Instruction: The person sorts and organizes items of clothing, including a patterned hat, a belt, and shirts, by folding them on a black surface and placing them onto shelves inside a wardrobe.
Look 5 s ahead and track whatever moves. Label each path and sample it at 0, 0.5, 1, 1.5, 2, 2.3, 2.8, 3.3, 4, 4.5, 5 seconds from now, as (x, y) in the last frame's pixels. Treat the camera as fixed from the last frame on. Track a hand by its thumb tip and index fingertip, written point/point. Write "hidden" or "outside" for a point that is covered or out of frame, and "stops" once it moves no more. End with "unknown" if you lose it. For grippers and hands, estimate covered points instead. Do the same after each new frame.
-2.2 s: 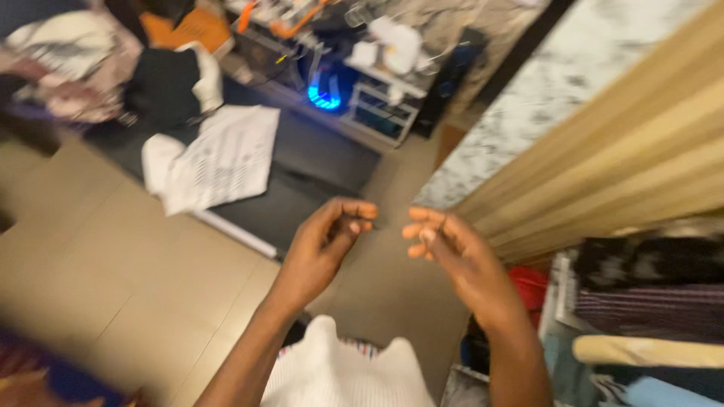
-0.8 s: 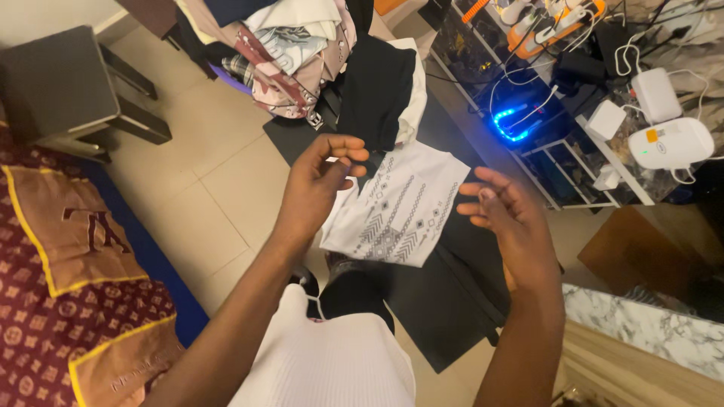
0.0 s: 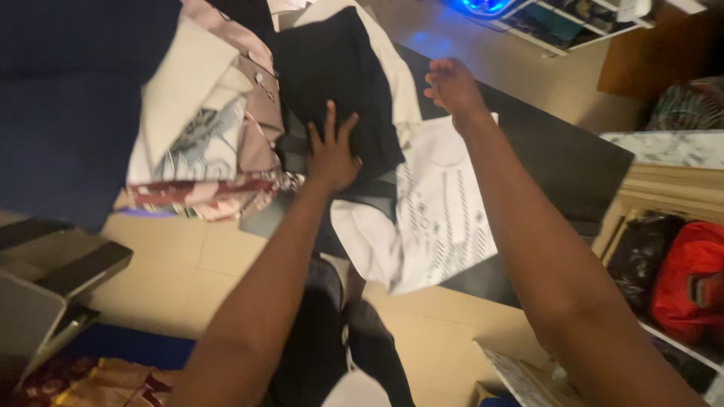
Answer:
maroon plaid hat: hidden hidden (355, 168) (554, 314) outside outside outside outside hidden hidden outside
stack of folded black and cream clothes: (339, 90) (355, 101) (314, 129) (366, 180) stops
left hand: (355, 157)/(354, 115) (352, 172)/(356, 123) (316, 165)/(297, 147) (471, 280)/(469, 253) outside outside outside outside unknown
right hand: (434, 81)/(434, 70) (410, 84)/(407, 85) (359, 195)/(364, 174) (599, 365)/(603, 338) outside outside outside outside outside outside outside

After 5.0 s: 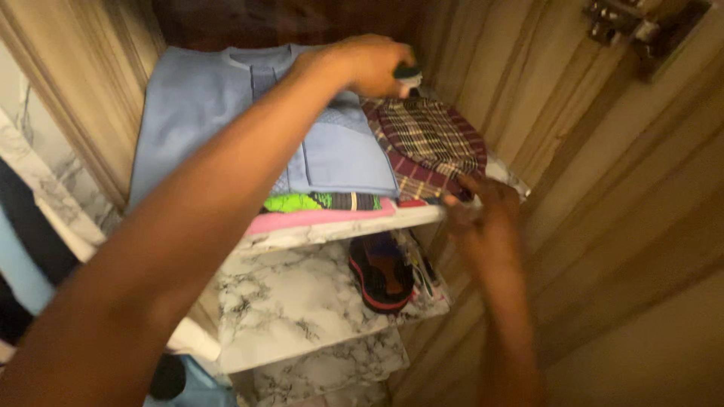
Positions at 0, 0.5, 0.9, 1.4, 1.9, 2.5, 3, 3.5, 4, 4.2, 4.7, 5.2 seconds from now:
maroon plaid hat: (428, 145) (453, 144) (440, 144) (432, 155) (419, 145) (408, 117) hidden hidden hidden hidden hidden hidden
left hand: (405, 97)/(410, 64) (367, 99)/(349, 89) (348, 104)/(341, 64) (341, 121)/(348, 71) (322, 83)/(308, 75) (211, 320)/(202, 260) outside unknown
right hand: (452, 194)/(470, 169) (376, 116)/(378, 102) (356, 125)/(360, 115) (351, 135)/(350, 127) (345, 125)/(343, 120) (384, 190)/(376, 163) outside unknown

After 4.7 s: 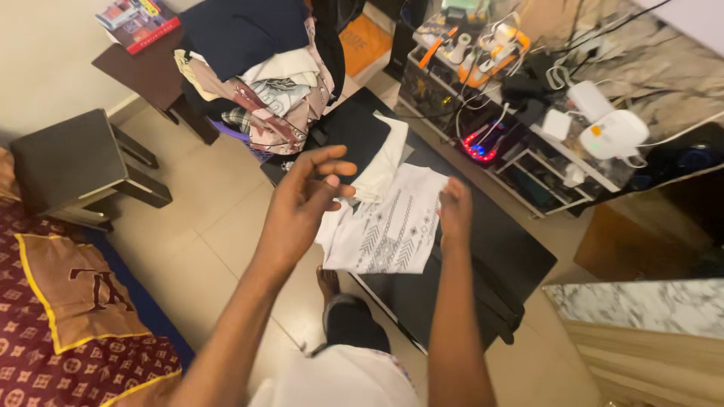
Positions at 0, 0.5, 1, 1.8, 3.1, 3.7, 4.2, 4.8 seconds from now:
white patterned shirt: (390, 226) (390, 226) (406, 200) (330, 90) (338, 111) stops
stack of folded black and cream clothes: (360, 145) (360, 145) (360, 145) (360, 145) (360, 145) (360, 145) (360, 145) (367, 113)
smooth black leather belt: (489, 296) (489, 296) (489, 296) (489, 296) (489, 296) (420, 196) (375, 131) (373, 100)
black woven belt with silver buckle: (489, 283) (489, 283) (489, 283) (489, 283) (489, 283) (408, 189) (373, 126) (375, 96)
left hand: (333, 181)/(337, 151) (367, 109)/(376, 89) (381, 102)/(395, 90) (307, 100)/(313, 82) (392, 154)/(392, 143) (387, 162)/(390, 152) (363, 116)/(371, 120) (359, 104)/(363, 100)
right hand: (441, 191)/(447, 179) (423, 218)/(432, 223) (408, 202)/(409, 204) (327, 92)/(334, 97) (426, 211)/(439, 194) (421, 201)/(431, 189) (369, 133)/(380, 120) (351, 86)/(373, 68)

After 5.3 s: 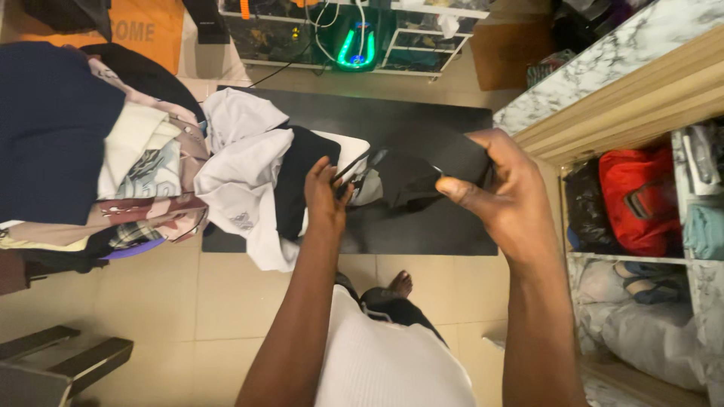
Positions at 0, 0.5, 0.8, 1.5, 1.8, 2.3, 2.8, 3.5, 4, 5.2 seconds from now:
stack of folded black and cream clothes: (311, 170) (349, 170) (349, 170) (349, 170) hidden hidden hidden hidden hidden hidden
smooth black leather belt: (413, 175) (521, 175) (605, 197) outside outside outside outside outside outside outside
black woven belt with silver buckle: (436, 149) outside outside outside outside outside outside outside outside outside
left hand: (329, 173)/(323, 163) (459, 162)/(456, 170) (610, 147)/(627, 162) outside outside outside outside outside outside outside
right hand: (436, 191)/(450, 157) (638, 209)/(664, 177) outside outside outside outside outside outside outside outside

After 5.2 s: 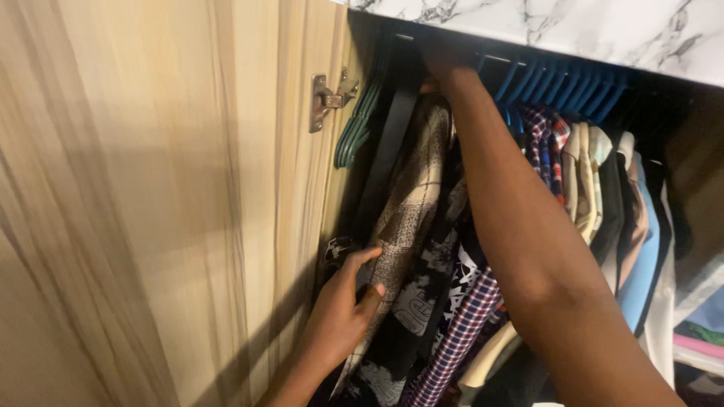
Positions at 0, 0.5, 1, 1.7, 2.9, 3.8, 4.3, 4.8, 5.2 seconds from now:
smooth black leather belt: (394, 130) (389, 125) (389, 130) (387, 131) (389, 128) (407, 128) (410, 122) (401, 117) (395, 110)
black woven belt with silver buckle: (336, 269) (328, 265) (335, 269) (338, 287) (323, 289) (352, 286) (343, 279) (335, 285) (332, 290)
left hand: (383, 285)/(375, 250) (381, 279)/(373, 246) (378, 283)/(375, 250) (369, 302)/(373, 269) (354, 303)/(361, 273) (378, 296)/(388, 270) (371, 290)/(379, 264) (360, 294)/(370, 270) (356, 302)/(369, 277)
right hand: (435, 45)/(428, 45) (423, 50)/(420, 54) (416, 85)/(416, 85) (411, 89)/(418, 84) (428, 96)/(433, 98) (436, 66)/(438, 64) (438, 65)/(427, 64) (441, 57)/(429, 51) (423, 68)/(440, 53)

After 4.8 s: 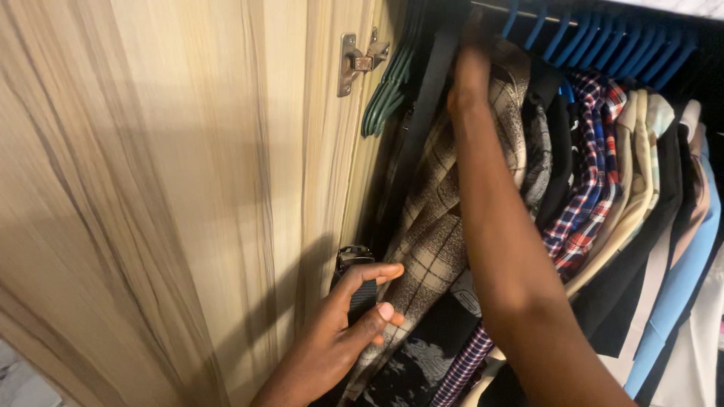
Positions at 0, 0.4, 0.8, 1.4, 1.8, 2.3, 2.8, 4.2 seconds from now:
black woven belt with silver buckle: (360, 292) (357, 298) (398, 291) (454, 275) (429, 268) (446, 172) (437, 169) (455, 155)
left hand: (388, 304)/(398, 274) (384, 313)/(398, 284) (416, 324)/(440, 320) (431, 322)/(468, 309) (447, 307)/(465, 289) (429, 303)/(422, 228) (414, 271)/(415, 222) (423, 268)/(419, 221)
right hand: (474, 25)/(460, 18) (456, 39)/(476, 20) (429, 168)/(414, 171) (468, 276)/(479, 222) (435, 241)/(442, 178) (508, 11)/(508, 3) outside outside

